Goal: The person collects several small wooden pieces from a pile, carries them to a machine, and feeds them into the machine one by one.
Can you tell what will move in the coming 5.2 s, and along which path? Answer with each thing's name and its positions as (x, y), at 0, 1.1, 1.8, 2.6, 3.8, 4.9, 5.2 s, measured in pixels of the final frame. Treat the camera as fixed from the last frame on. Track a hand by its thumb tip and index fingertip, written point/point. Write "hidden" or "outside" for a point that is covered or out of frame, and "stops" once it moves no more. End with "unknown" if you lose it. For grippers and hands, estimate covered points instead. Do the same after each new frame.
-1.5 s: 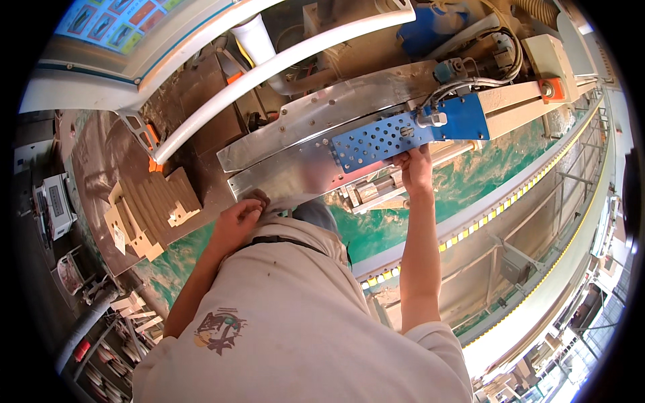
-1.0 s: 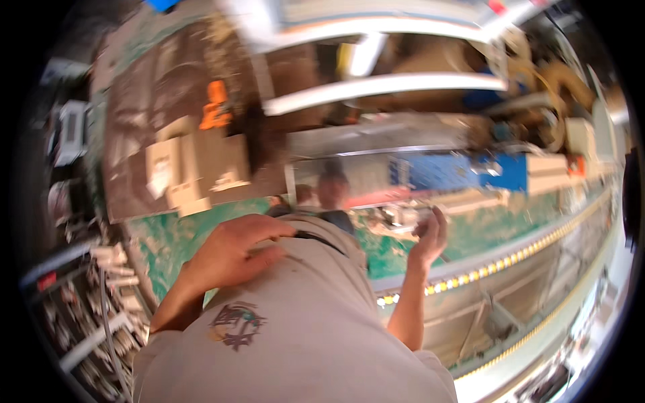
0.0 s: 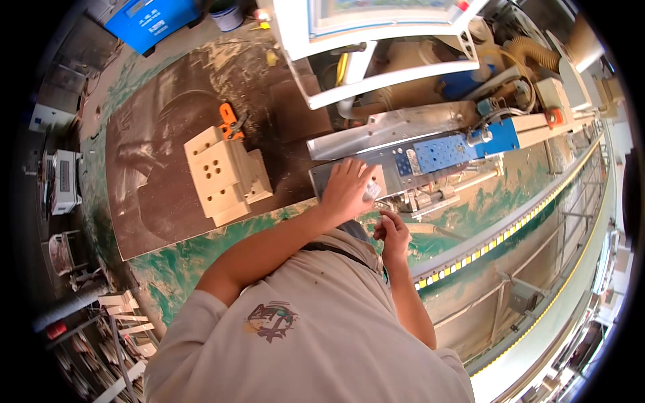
small wooden block with label: (370, 185) (401, 159) (439, 146) hidden hidden hidden hidden
small wooden block with four holes: (212, 169) (212, 169) (212, 169) (212, 169) (379, 171) (400, 159) (413, 154)
left hand: (370, 199)/(374, 166) (242, 229)/(240, 223) (159, 197)/(162, 193) (187, 201)/(174, 193) (384, 188)/(384, 157) (252, 253)/(251, 249) (247, 262)/(247, 261)
right hand: (385, 216)/(380, 210) (380, 185)/(396, 172) (423, 171)/(425, 164) (452, 192)/(451, 185) (382, 211)/(383, 199) (378, 187)/(397, 179) (394, 181)/(406, 170)

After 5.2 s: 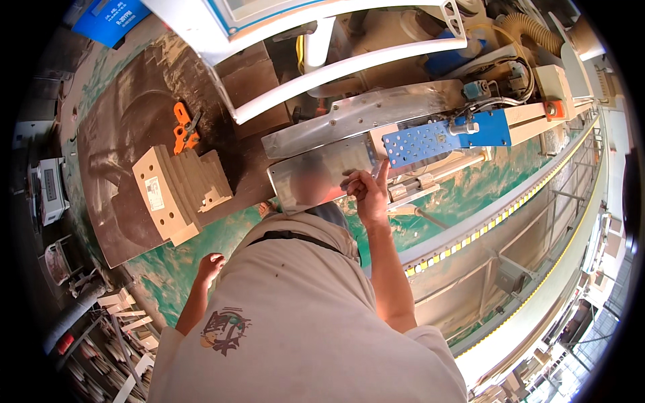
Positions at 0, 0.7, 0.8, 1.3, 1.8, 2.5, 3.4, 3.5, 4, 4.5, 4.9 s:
small wooden block with four holes: (386, 142) (434, 128) hidden hidden hidden hidden hidden hidden hidden hidden hidden
long drilled wooden piece with label: (157, 194) (157, 194) (157, 194) (157, 194) (157, 194) (172, 202) (364, 191) (366, 184) (374, 158) (375, 159) (414, 152)
left hand: (223, 257)/(224, 255) (233, 252)/(233, 248) (235, 253)/(234, 249) (222, 259)/(222, 257) (160, 223)/(139, 200) (186, 194)/(157, 164) (350, 226)/(345, 212) (359, 212)/(355, 208) (370, 175)/(376, 181) (369, 176)/(374, 184) (405, 163)/(405, 168)
right hand: (364, 174)/(378, 159) (420, 154)/(423, 143) (428, 151)/(430, 140) (431, 180)/(431, 171) (270, 194)/(264, 187) (208, 217)/(217, 207) (382, 199)/(374, 199) (384, 191)/(375, 191) (393, 166)/(383, 170) (394, 170)/(384, 177) (425, 157)/(415, 166)

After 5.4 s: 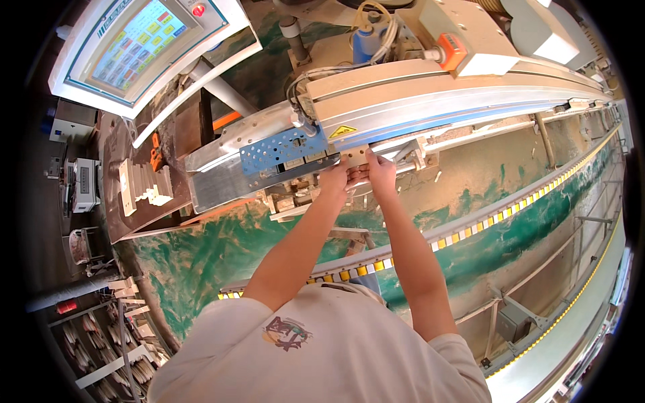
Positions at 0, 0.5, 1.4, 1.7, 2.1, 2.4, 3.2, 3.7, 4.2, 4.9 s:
long drilled wooden piece with label: (126, 187) (126, 187) (198, 214) (243, 189) (257, 175) (275, 178) (355, 159) (400, 138) hidden hidden
small wooden block with label: hidden hidden (129, 191) (129, 191) (129, 191) (129, 191) (129, 191) (129, 191) (131, 190) (218, 198)
left hand: (345, 156)/(348, 159) (306, 196)/(311, 201) (221, 233)/(227, 226) (260, 206)/(268, 206) (265, 186)/(277, 192) (273, 185)/(284, 190) (345, 157)/(351, 162) (336, 168)/(342, 180) (132, 197)/(147, 197) (226, 208)/(239, 212)
right hand: (368, 151)/(364, 160) (389, 202)/(388, 195) (244, 217)/(246, 220) (275, 193)/(276, 196) (278, 178)/(278, 186) (291, 177)/(290, 186) (368, 149)/(364, 159) (414, 186)/(409, 184) (309, 203)/(311, 199) (249, 209)/(250, 214)

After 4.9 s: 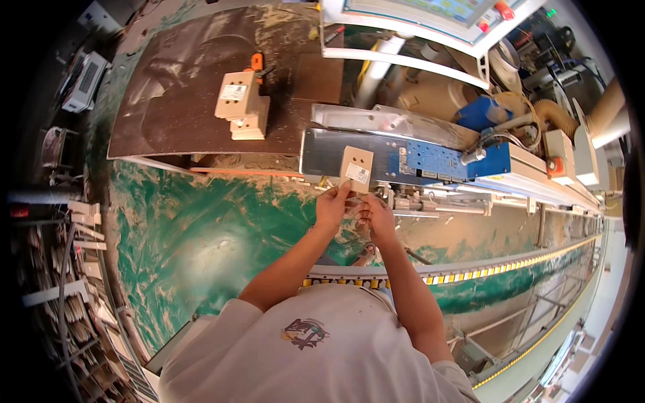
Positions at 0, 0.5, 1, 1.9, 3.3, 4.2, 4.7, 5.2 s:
small wooden block with label: (356, 169) (386, 156) (386, 155) (450, 174) hidden hidden hidden hidden
small wooden block with label: (235, 94) (235, 94) (235, 94) (235, 94) (256, 108) (373, 153) (386, 155) (440, 171)
left hand: (349, 182)/(352, 191) (377, 171)/(379, 182) (365, 169)/(369, 178) (421, 180)/(434, 184) (269, 128)/(240, 111) (360, 171)/(363, 180) (370, 171)/(377, 181) (422, 180)/(427, 185)
right hand: (369, 195)/(362, 199) (394, 185)/(392, 179) (376, 185)/(383, 177) (439, 193)/(440, 183) (362, 235)/(359, 227) (373, 184)/(376, 173) (380, 187)/(385, 172) (436, 193)/(435, 177)

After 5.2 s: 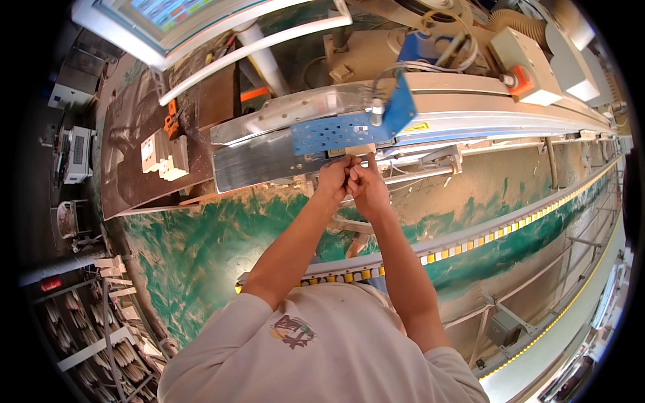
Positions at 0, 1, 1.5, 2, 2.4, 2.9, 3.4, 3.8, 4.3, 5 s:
small wooden block with label: (149, 152) (149, 152) (159, 156) (277, 155) (283, 148) (278, 146) (280, 145) (280, 145) (278, 146) (285, 148)
left hand: (347, 157)/(356, 161) (233, 163)/(232, 165) (178, 163)/(151, 161) (292, 171)/(264, 154) (281, 169)/(288, 176) (272, 166)/(280, 170) (269, 168)/(274, 170) (275, 167)/(270, 167) (271, 168)/(268, 168) (216, 204)/(221, 201)
right hand: (358, 169)/(363, 149) (360, 213)/(356, 203) (295, 225)/(293, 218) (298, 202)/(297, 195) (292, 177)/(297, 164) (279, 179)/(289, 163) (268, 181)/(293, 163) (270, 181)/(292, 163) (263, 186)/(288, 165) (264, 183)/(294, 173)

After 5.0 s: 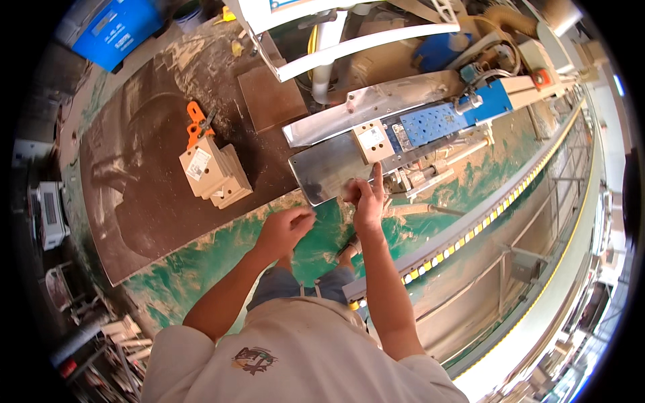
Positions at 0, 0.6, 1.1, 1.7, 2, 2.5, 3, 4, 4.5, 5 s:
small wooden block with label: (373, 141) (373, 139) (410, 118) hidden hidden hidden hidden hidden hidden hidden
small wooden block with label: (201, 166) (201, 166) (201, 166) (201, 166) (201, 166) (196, 167) (325, 168) (378, 139) (400, 128) (437, 111)
small wooden block with label: hidden hidden hidden hidden hidden hidden (203, 165) (203, 165) (203, 165) (246, 157)
left hand: (311, 220)/(311, 215) (266, 243)/(267, 235) (314, 205)/(314, 197) (347, 186)/(345, 180) (309, 186)/(308, 175) (206, 195)/(184, 151) (323, 193)/(321, 150) (204, 177)/(189, 152) (210, 201)/(195, 147) (251, 194)/(237, 137)
right hand: (358, 182)/(375, 167) (346, 174)/(373, 164) (393, 155)/(411, 141) (448, 147)/(455, 142) (448, 172)/(450, 165) (319, 190)/(315, 181) (354, 206)/(350, 197) (357, 175)/(379, 161) (384, 164)/(402, 148) (428, 140)/(434, 126)

